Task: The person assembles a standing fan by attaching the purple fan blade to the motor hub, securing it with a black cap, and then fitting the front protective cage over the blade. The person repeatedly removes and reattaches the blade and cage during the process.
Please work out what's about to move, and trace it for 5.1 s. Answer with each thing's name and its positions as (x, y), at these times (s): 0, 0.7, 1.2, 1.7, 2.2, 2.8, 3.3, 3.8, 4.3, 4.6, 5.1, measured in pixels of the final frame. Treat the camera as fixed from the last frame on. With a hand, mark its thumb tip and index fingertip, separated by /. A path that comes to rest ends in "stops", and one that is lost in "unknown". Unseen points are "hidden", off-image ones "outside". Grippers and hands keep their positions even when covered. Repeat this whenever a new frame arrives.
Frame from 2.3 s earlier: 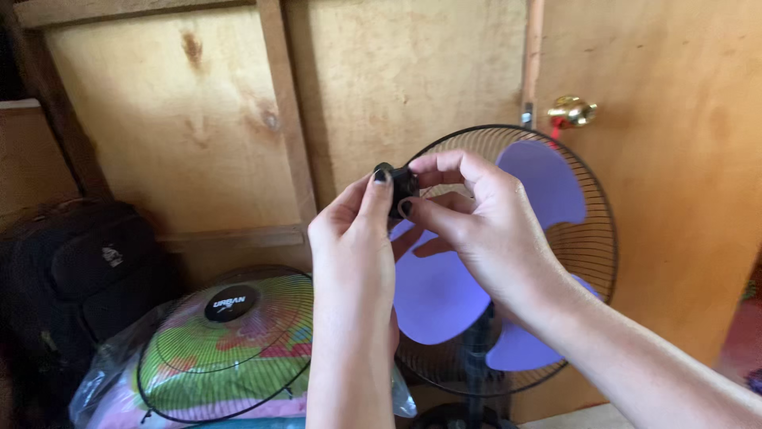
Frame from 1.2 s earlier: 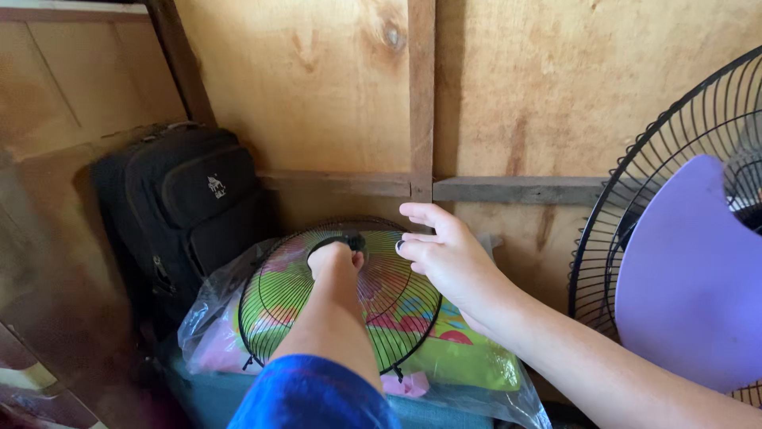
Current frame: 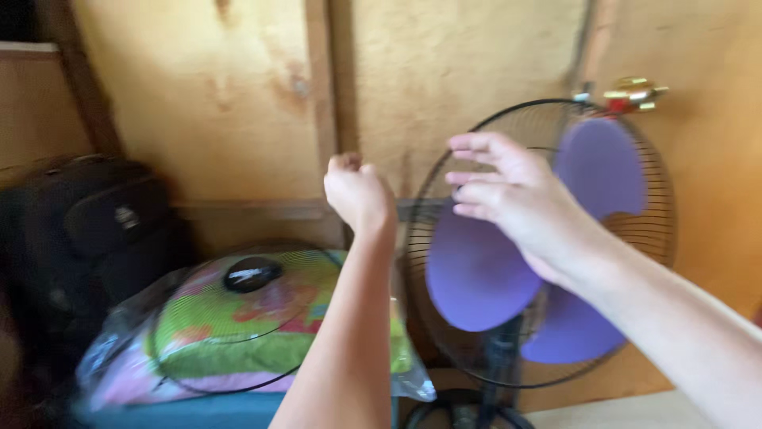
purple three-blade fan propeller: (554, 250) (558, 255) (559, 257) (562, 260) (559, 264) (563, 261) (561, 260) (575, 262) (561, 253) stops
black standing fan with rear wire cage: (538, 243) (520, 245) (515, 243) (511, 243) (513, 247) (511, 246) (512, 243) stops
left hand: (361, 170)/(356, 160) (438, 202)/(429, 184) (411, 211)/(405, 197) (406, 211)/(400, 198) (407, 211)/(405, 196) (405, 211)/(413, 196) (406, 215)/(417, 198) (408, 214)/(412, 200) (408, 210)/(398, 198) (409, 205)/(396, 189) (414, 213)/(398, 193)
right hand: (461, 191)/(451, 145) (579, 261)/(574, 244) (580, 264)/(571, 241) (576, 269)/(556, 237) (570, 275)/(552, 241) (570, 273)/(542, 246) (572, 267)/(578, 226) (582, 291)/(584, 241) (557, 282)/(568, 229) (568, 265)/(544, 230) (563, 265)/(542, 235)

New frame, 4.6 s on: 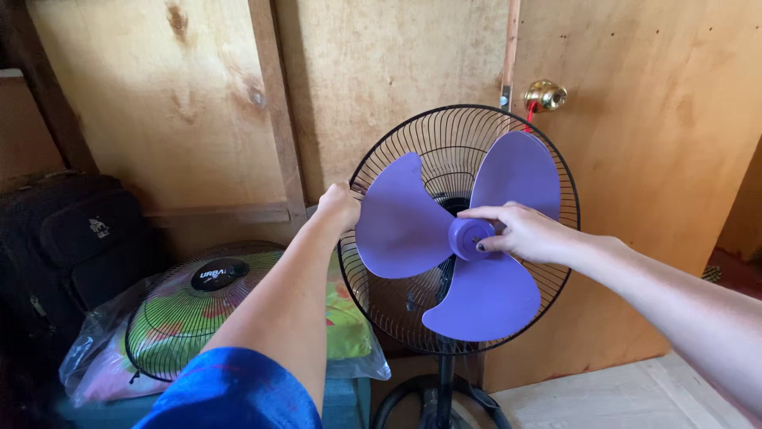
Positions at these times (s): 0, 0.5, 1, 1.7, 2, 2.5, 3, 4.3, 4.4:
left hand: (357, 201)/(347, 187) (358, 208)/(346, 191) (359, 218)/(346, 201) (370, 222)/(362, 203) (353, 222)/(369, 199) (354, 217)/(363, 185) (355, 221)/(374, 197) (351, 222)/(370, 190) (349, 223)/(358, 188)
right hand: (480, 247)/(463, 218) (477, 247)/(462, 222) (478, 246)/(472, 228) (491, 264)/(462, 226) (480, 257)/(470, 220) (491, 244)/(493, 219) (477, 336)/(459, 326) (479, 243)/(488, 237) (480, 242)/(485, 236)

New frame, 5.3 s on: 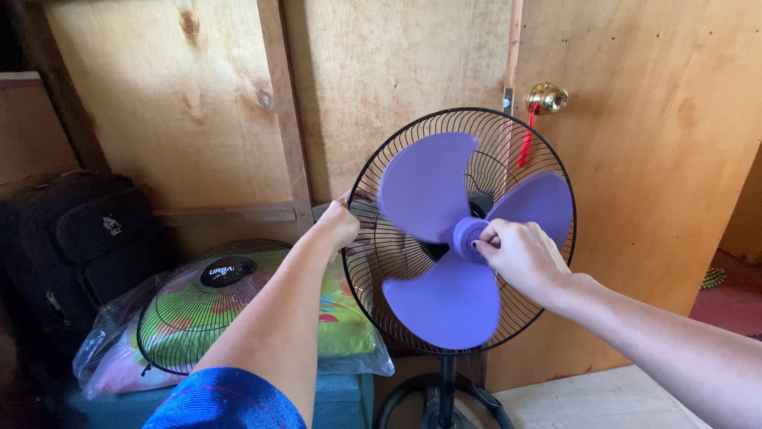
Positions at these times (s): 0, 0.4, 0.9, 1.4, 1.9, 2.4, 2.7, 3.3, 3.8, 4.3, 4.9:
right hand: (478, 245)/(486, 246) (477, 241)/(488, 250) (474, 250)/(491, 266) (483, 240)/(473, 253) (477, 244)/(482, 265) (478, 241)/(485, 262) (487, 254)/(494, 260) (482, 241)/(466, 220) (483, 250)/(481, 232) (485, 250)/(482, 232) (480, 246)/(487, 236)

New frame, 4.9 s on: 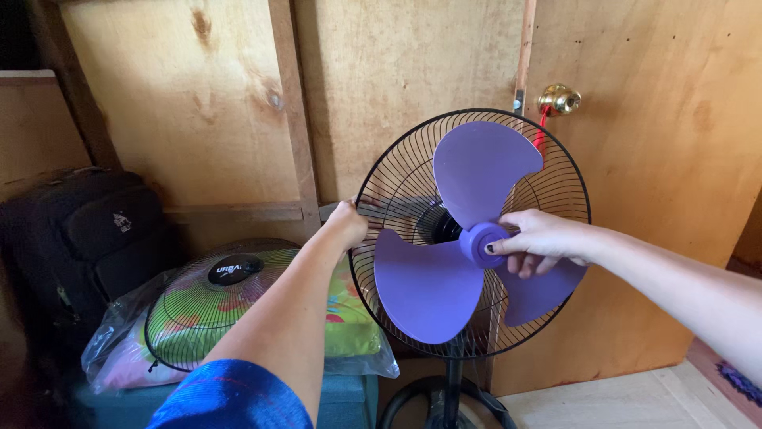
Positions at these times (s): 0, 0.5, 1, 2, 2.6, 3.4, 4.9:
purple three-blade fan propeller: (486, 244) (487, 243) (509, 241) (480, 158) (454, 161) (472, 182) (514, 247)
left hand: (361, 224)/(371, 208) (373, 213)/(370, 211) (378, 211)/(376, 210) (346, 135)/(350, 122) (324, 163)/(329, 151) (348, 187)/(353, 166) (376, 216)/(379, 183)
right hand: (487, 249)/(495, 239) (464, 257)/(501, 242) (482, 262)/(515, 242) (472, 203)/(506, 81) (501, 186)/(507, 177) (507, 205)/(521, 177) (502, 266)/(527, 231)

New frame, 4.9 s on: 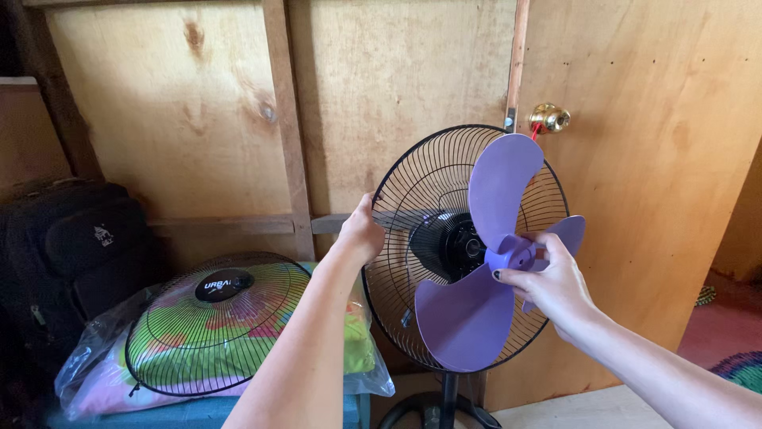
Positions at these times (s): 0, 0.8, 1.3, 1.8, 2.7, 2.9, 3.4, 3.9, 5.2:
purple three-blade fan propeller: (510, 259) (518, 257) (509, 251) (505, 256) (498, 251) (493, 250) stops
left hand: (372, 228)/(375, 195) (377, 227)/(363, 194) (380, 232)/(368, 200) (379, 231)/(369, 198) (373, 229)/(377, 199) (363, 232)/(379, 197) (372, 238)/(381, 197) (360, 247)/(335, 207) (401, 260)/(356, 234)
right hand: (499, 277)/(521, 243) (510, 275)/(526, 243) (505, 265)/(516, 237) (499, 275)/(514, 245) (482, 271)/(507, 230) (477, 273)/(498, 229) (472, 258)/(488, 242) (487, 227)/(513, 212) (500, 263)/(506, 249)

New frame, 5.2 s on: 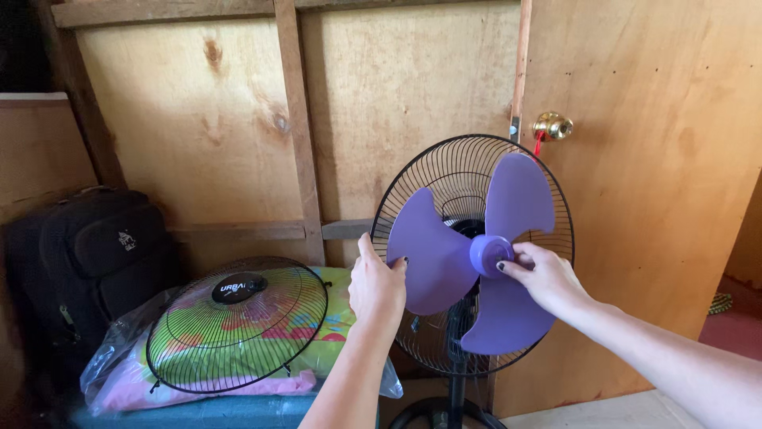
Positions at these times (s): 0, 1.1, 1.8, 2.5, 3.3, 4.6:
black round blade cap: (256, 284) hidden hidden (473, 179) (544, 206) (496, 248)
left hand: (405, 261)/(361, 236) (269, 289)/(248, 278) (273, 258)/(272, 255) (443, 180)/(457, 190) (509, 210)/(528, 207) (398, 226)/(394, 215)
right hand: (502, 265)/(508, 251) (297, 226)/(292, 203) (312, 232)/(306, 218) (483, 193)/(471, 179) (551, 211)/(541, 198) (494, 266)/(503, 254)

